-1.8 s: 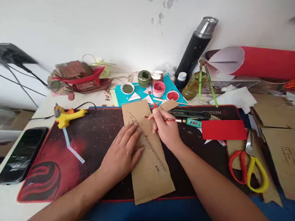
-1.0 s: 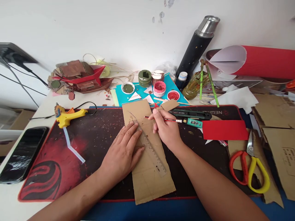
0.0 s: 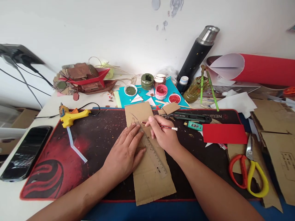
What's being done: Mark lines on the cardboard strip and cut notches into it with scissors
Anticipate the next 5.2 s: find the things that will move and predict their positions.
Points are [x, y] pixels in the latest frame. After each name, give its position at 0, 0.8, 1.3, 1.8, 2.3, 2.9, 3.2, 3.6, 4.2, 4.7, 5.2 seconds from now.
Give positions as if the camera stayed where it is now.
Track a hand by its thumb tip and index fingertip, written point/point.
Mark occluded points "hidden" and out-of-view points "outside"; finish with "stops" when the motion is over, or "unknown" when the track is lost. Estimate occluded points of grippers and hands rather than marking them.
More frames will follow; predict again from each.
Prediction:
clear plastic ruler: [150, 150] [150, 150] [150, 150] [150, 148] [150, 149] [150, 149] [150, 149] [152, 158] [148, 163] [139, 159] [141, 155]
red pencil: [159, 126] [156, 127] [155, 130] [158, 137] [163, 144] [166, 145] [176, 127] stops
left hand: [143, 147]/[145, 132] [144, 147]/[146, 132] [143, 147]/[147, 131] [144, 146]/[145, 132] [144, 146]/[145, 133] [144, 146]/[145, 133] [144, 146]/[144, 133] [144, 147]/[144, 140] [144, 149]/[146, 141] [143, 144]/[148, 136] [140, 140]/[147, 134]
right hand: [149, 116]/[145, 127] [146, 120]/[143, 128] [145, 122]/[143, 132] [147, 128]/[146, 137] [152, 136]/[152, 146] [153, 137]/[152, 147] [168, 115]/[162, 126] [170, 112]/[162, 121] [168, 114]/[160, 125] [166, 114]/[160, 125] [166, 113]/[160, 124]

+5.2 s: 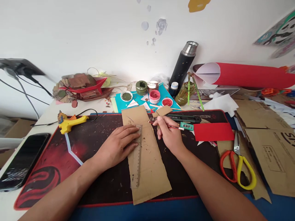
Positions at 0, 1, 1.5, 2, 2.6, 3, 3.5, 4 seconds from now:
clear plastic ruler: [137, 157] [136, 156] [135, 152] [134, 149] stops
left hand: [136, 142]/[142, 136] [138, 145]/[141, 138] [136, 141]/[141, 133] [135, 138]/[142, 130] stops

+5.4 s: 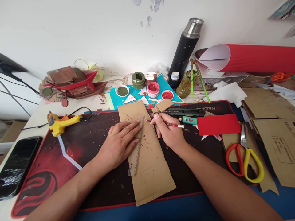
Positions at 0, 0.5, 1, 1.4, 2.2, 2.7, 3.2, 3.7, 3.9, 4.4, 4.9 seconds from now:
clear plastic ruler: [136, 146] [136, 146] [135, 145] [135, 145] [134, 146] [134, 146] [134, 146] [134, 146] [134, 148] [122, 182] hidden
red pencil: [166, 123] [165, 125] [164, 125] [163, 125] [161, 129] [160, 136] [160, 141] [159, 143] [160, 142] [179, 120] [178, 122]
left hand: [137, 138]/[142, 126] [137, 137]/[142, 126] [137, 138]/[142, 126] [137, 138]/[143, 126] [137, 137]/[144, 126] [137, 137]/[144, 126] [137, 137]/[142, 126] [137, 138]/[143, 126] [137, 138]/[142, 126] [136, 137]/[137, 131] [135, 135]/[137, 125]
right hand: [154, 114]/[151, 124] [153, 116]/[150, 126] [152, 116]/[150, 126] [152, 116]/[149, 126] [149, 120]/[149, 130] [146, 126]/[150, 138] [144, 132]/[154, 144] [144, 133]/[156, 144] [144, 133]/[152, 146] [167, 107]/[162, 120] [167, 109]/[161, 121]

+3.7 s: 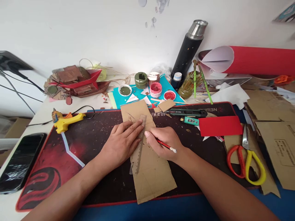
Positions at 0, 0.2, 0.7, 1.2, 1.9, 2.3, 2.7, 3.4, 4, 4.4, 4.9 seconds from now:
brown cardboard strip: [146, 152] [146, 152] [146, 152] [146, 152] [146, 152] [146, 152] [146, 152] [138, 151] hidden hidden [114, 85]
clear plastic ruler: [138, 144] [138, 145] [130, 160] [130, 167] [139, 177] [138, 175] [145, 158] stops
red pencil: [161, 142] [162, 141] [181, 120] [180, 122] [178, 121] [175, 121] [166, 121] [163, 127] [166, 121] [183, 112] [181, 118]
left hand: [139, 137]/[145, 125] [139, 137]/[144, 125] [138, 136]/[139, 130] [137, 135]/[139, 124] [138, 136]/[140, 125] [131, 128]/[130, 120] [126, 128]/[126, 119] [132, 119]/[127, 117] unknown
right hand: [146, 133]/[158, 143] [147, 132]/[154, 145] [170, 107]/[164, 120] [170, 109]/[163, 121] [169, 108]/[162, 120] [165, 111]/[159, 120] [156, 117]/[155, 122] [153, 123]/[150, 126] [157, 119]/[151, 119] [193, 102]/[165, 105] [167, 112]/[159, 112]

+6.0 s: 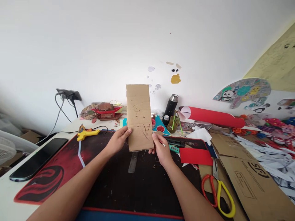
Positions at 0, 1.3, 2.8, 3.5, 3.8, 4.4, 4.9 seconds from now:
red pencil: [160, 141] [159, 142] [158, 142] [159, 141] [151, 143] [148, 146] [145, 148]
left hand: [133, 128]/[137, 129] [136, 136]/[140, 130] [136, 137]/[139, 131] [136, 136]/[137, 130] [137, 137]/[138, 131] stops
right hand: [153, 132]/[149, 140] [152, 134]/[151, 144] [151, 135]/[151, 145] [155, 135]/[149, 134] [145, 142]/[141, 139] [142, 145]/[138, 142] [137, 150]/[134, 144]

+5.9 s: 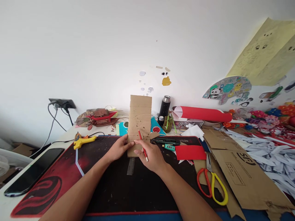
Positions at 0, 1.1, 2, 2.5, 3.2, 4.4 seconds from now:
brown cardboard strip: [140, 126] [139, 127] [139, 126] [138, 125] [129, 120] [130, 122]
red pencil: [143, 146] [140, 151] [140, 151] [155, 144] [156, 139] [154, 141]
left hand: [136, 142]/[137, 137] [135, 142]/[137, 137] [136, 142]/[137, 137] [134, 141]/[136, 135] [129, 134]/[130, 128] [128, 133]/[130, 129]
right hand: [134, 150]/[133, 142] [131, 156]/[129, 149] [130, 157]/[129, 147] [150, 136]/[144, 140] [150, 133]/[148, 136] [145, 136]/[144, 140]

